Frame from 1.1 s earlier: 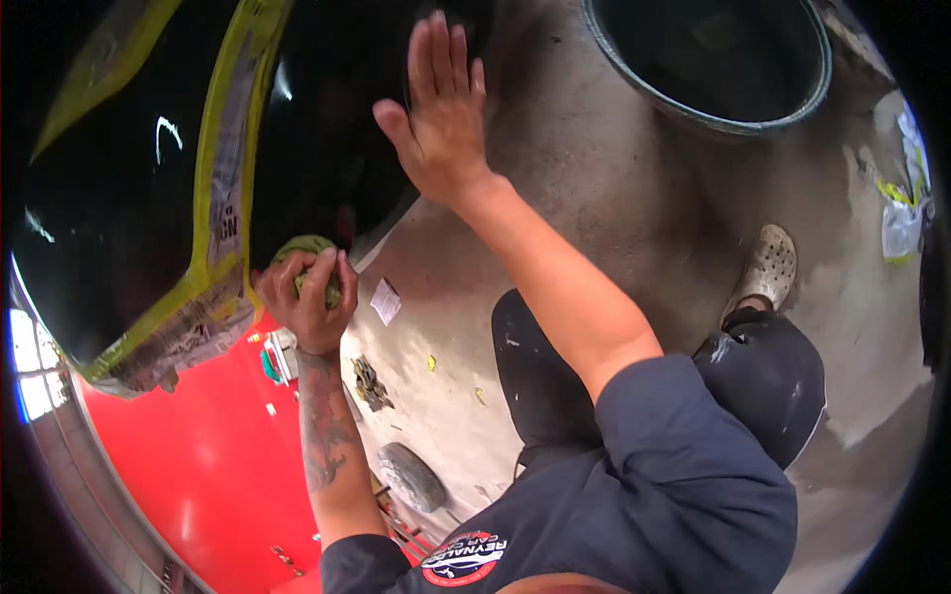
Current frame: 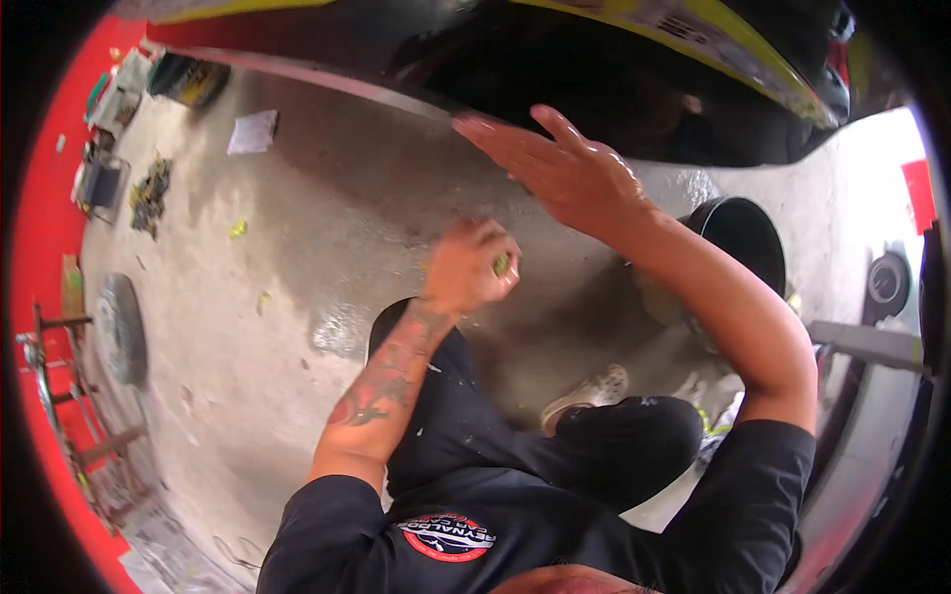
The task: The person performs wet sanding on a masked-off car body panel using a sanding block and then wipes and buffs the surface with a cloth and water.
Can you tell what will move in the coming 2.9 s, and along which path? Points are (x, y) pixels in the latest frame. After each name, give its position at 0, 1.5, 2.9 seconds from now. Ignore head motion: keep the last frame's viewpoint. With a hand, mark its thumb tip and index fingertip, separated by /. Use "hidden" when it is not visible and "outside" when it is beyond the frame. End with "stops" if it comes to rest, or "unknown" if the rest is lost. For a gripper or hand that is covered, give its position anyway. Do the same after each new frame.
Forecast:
yellow-green cloth: (502, 264) (530, 288) (507, 287)
dark sanding block: hidden (450, 83) (696, 107)
left hand: (507, 254)/(509, 248) (544, 275)/(542, 264) (527, 271)/(526, 260)
right hand: (539, 167)/(478, 131) (493, 133)/(428, 92) (619, 133)/(654, 63)

